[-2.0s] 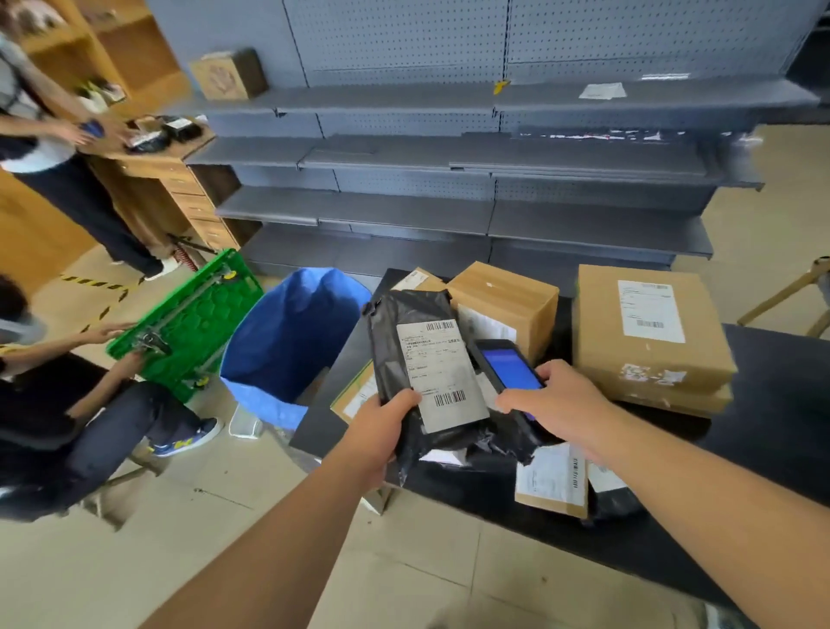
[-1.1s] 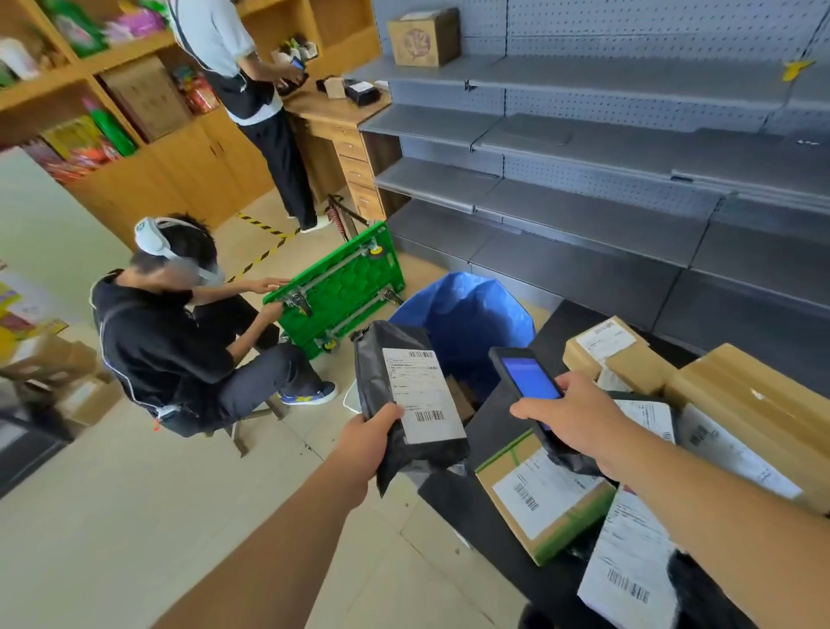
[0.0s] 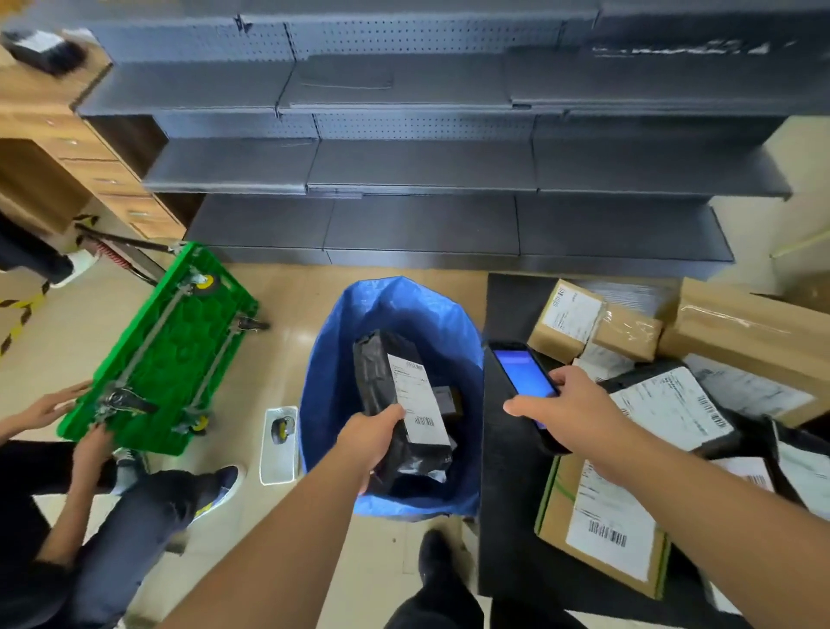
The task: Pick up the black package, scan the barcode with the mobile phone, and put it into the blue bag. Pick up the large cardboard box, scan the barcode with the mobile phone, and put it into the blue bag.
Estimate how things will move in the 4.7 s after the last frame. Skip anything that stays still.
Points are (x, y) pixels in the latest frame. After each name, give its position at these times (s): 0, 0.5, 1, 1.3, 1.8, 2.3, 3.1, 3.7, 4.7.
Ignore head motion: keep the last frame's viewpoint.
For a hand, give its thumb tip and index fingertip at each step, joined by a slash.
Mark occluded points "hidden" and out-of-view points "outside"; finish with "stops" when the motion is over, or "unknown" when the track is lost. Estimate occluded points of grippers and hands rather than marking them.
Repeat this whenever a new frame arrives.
black mobile phone: (527, 380) (537, 378) (576, 391) (676, 425) outside outside outside outside outside
black plastic package with label: (405, 407) (436, 447) hidden hidden hidden hidden hidden hidden hidden
left hand: (406, 411)/(394, 424) (416, 404)/(407, 406) (457, 384)/(452, 371) (543, 393)/(534, 377) (818, 495)/(790, 466) outside outside outside outside
right hand: (504, 399)/(542, 377) (516, 400)/(556, 375) (548, 412)/(592, 390) (644, 447)/(696, 429) outside outside outside outside outside

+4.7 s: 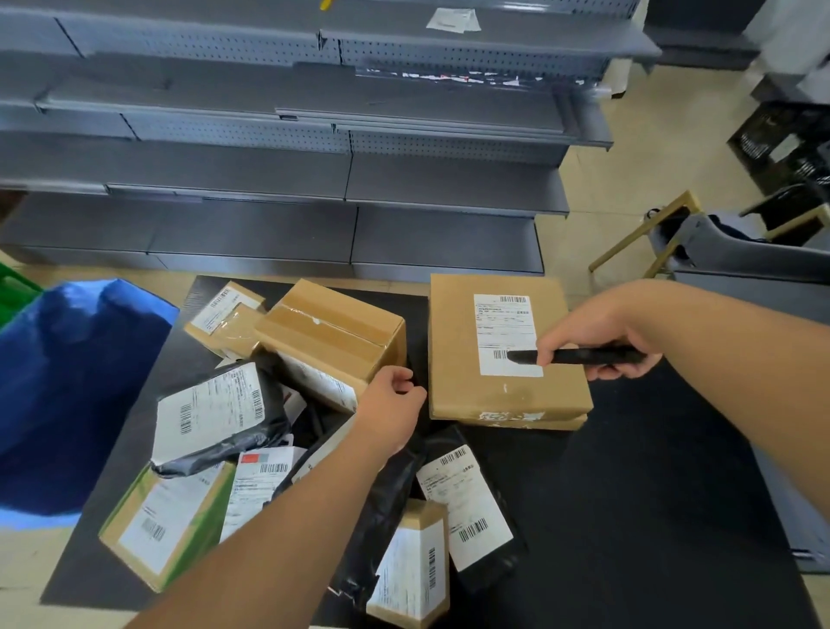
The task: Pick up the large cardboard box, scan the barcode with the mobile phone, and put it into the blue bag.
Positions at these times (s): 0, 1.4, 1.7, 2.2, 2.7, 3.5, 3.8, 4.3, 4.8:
black mobile phone: (577, 357) (591, 363) (573, 353) (586, 343) (594, 342) (608, 304) (446, 356) outside outside
large cardboard box: (503, 344) (503, 344) (503, 344) (502, 345) (509, 348) (475, 329) (317, 399) outside outside
left hand: (416, 384)/(408, 368) (428, 389)/(421, 372) (433, 376)/(423, 360) (446, 340)/(425, 329) (439, 336)/(446, 344) (371, 334)/(372, 342) (154, 454)/(195, 437) outside outside
right hand: (544, 369)/(579, 371) (554, 374)/(590, 374) (554, 374)/(582, 369) (562, 360)/(588, 346) (572, 357)/(585, 345) (581, 338)/(582, 320) (417, 400)/(431, 373) outside outside

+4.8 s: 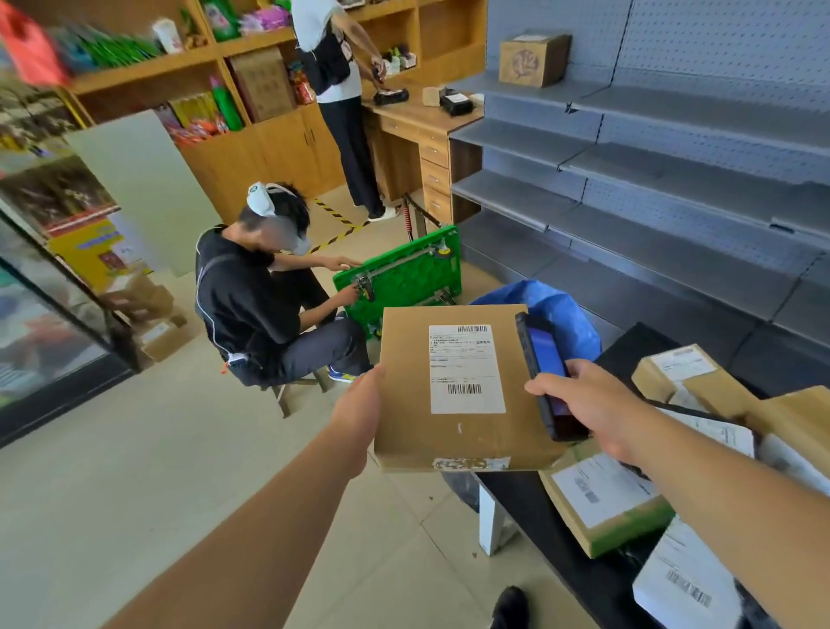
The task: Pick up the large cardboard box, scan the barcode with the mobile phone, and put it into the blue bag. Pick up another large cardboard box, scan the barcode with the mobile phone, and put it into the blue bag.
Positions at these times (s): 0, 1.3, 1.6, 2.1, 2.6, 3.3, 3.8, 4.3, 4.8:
black mobile phone: (547, 366) (554, 310) (556, 312) (560, 305) (560, 287) (660, 353) outside outside outside
large cardboard box: (462, 385) (501, 301) (505, 297) (505, 284) (505, 284) hidden hidden hidden hidden
left hand: (382, 365)/(388, 370) (469, 286)/(468, 295) (482, 278)/(479, 293) (478, 280)/(478, 283) (500, 269)/(500, 279) (616, 312)/(621, 318) outside outside outside
right hand: (521, 383)/(534, 376) (530, 309)/(545, 322) (533, 309)/(548, 322) (535, 304)/(554, 317) (533, 291)/(557, 300) (621, 355)/(659, 366) outside outside outside

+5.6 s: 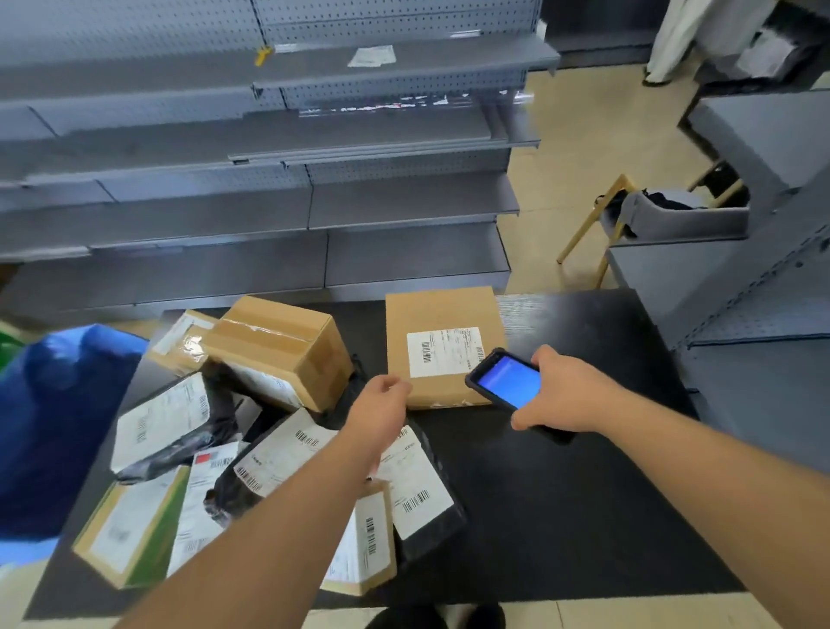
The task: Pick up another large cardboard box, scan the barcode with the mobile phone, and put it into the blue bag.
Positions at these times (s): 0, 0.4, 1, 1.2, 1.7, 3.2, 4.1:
black mobile phone: (512, 384) (477, 351) (449, 337) (448, 333) (449, 329) (495, 322) (535, 300)
large flat cardboard box: (445, 345) (445, 345) (445, 345) (445, 345) (445, 345) (445, 343) (459, 321)
left hand: (402, 379)/(400, 376) (380, 367)/(383, 365) (371, 376)/(368, 372) (371, 377)/(369, 372) (371, 373)/(367, 368) (392, 336)/(399, 345) (379, 311)/(403, 319)
right hand: (514, 427)/(530, 375) (498, 374)/(492, 332) (472, 350)/(455, 316) (473, 344)/(455, 312) (475, 339)/(458, 308) (477, 337)/(495, 328) (506, 324)/(529, 308)

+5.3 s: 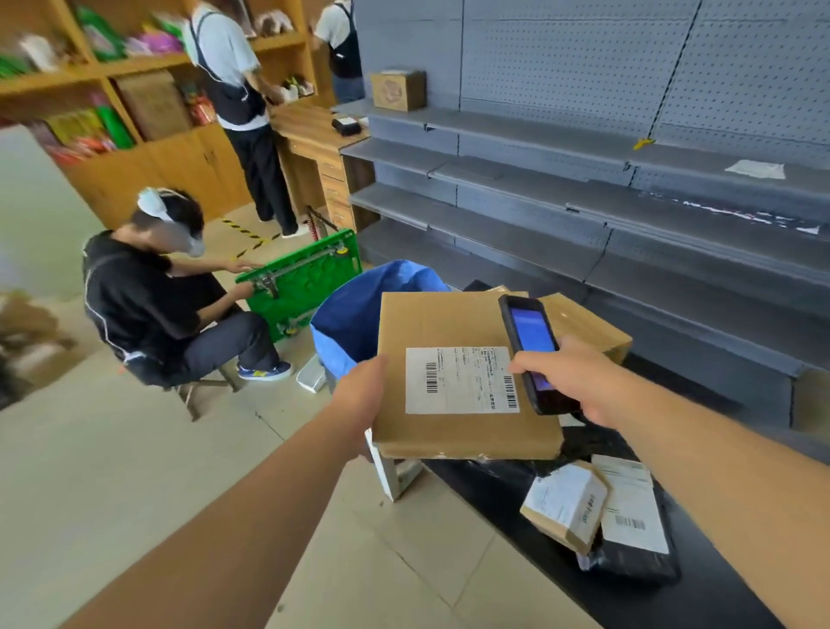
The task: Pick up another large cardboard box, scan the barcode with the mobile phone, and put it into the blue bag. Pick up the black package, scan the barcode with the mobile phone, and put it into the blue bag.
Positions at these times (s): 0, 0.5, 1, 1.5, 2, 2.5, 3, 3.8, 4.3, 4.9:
black mobile phone: (534, 345) (379, 315) (374, 264) (394, 246) (398, 248) (403, 244) (401, 240) (463, 275) (551, 387) (663, 478)
large flat cardboard box: (460, 374) (348, 356) (346, 315) (372, 302) (388, 304) (383, 345) (383, 345) (383, 345) (383, 345) hidden
left hand: (383, 357)/(390, 368) (257, 338)/(272, 347) (275, 284)/(282, 294) (313, 257)/(317, 267) (337, 240)/(343, 257) (354, 238)/(355, 244) (362, 233)/(364, 238) (435, 261)/(441, 264) (511, 344)/(514, 343) (563, 380)/(562, 383)
right hand: (504, 367)/(517, 358) (357, 333)/(376, 326) (355, 276)/(371, 274) (373, 249)/(393, 260) (382, 255)/(393, 256) (385, 246)/(406, 253) (382, 244)/(408, 248) (437, 283)/(461, 285) (517, 390)/(546, 402) (617, 469)/(658, 500)

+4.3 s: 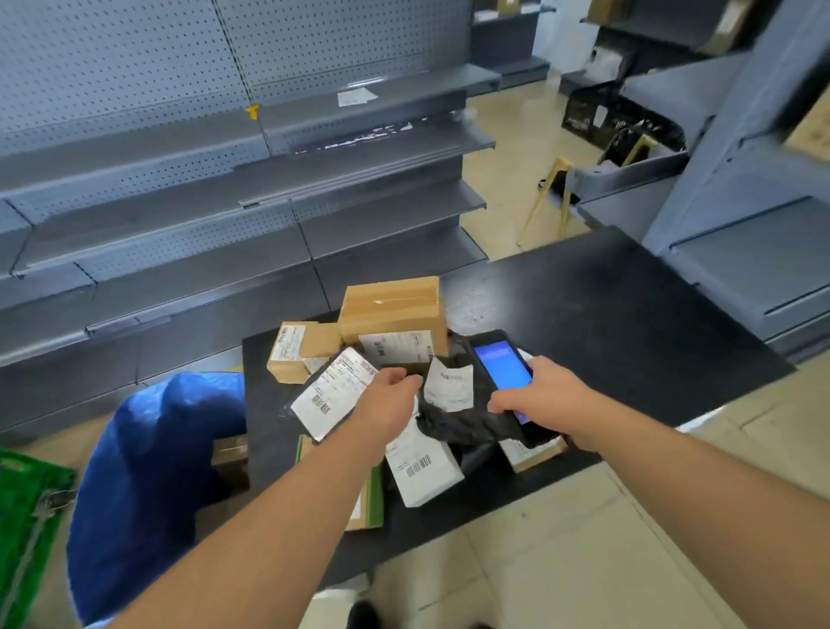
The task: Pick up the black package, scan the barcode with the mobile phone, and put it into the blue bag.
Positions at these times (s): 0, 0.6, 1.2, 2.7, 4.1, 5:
black mobile phone: (506, 374) (596, 352) (555, 323) (515, 306) (500, 318) (259, 480)
crumpled black plastic package with label: (451, 396) (451, 396) (458, 401) (432, 340) (424, 359) (159, 595)
left hand: (416, 371)/(405, 366) (456, 352)/(448, 354) (428, 379)/(420, 384) (409, 343)/(413, 344) (401, 367)/(403, 367) outside/(130, 614)
right hand: (489, 405)/(512, 388) (577, 377)/(604, 367) (547, 346)/(561, 330) (528, 323)/(522, 322) (506, 332)/(522, 330) (245, 519)/(283, 480)

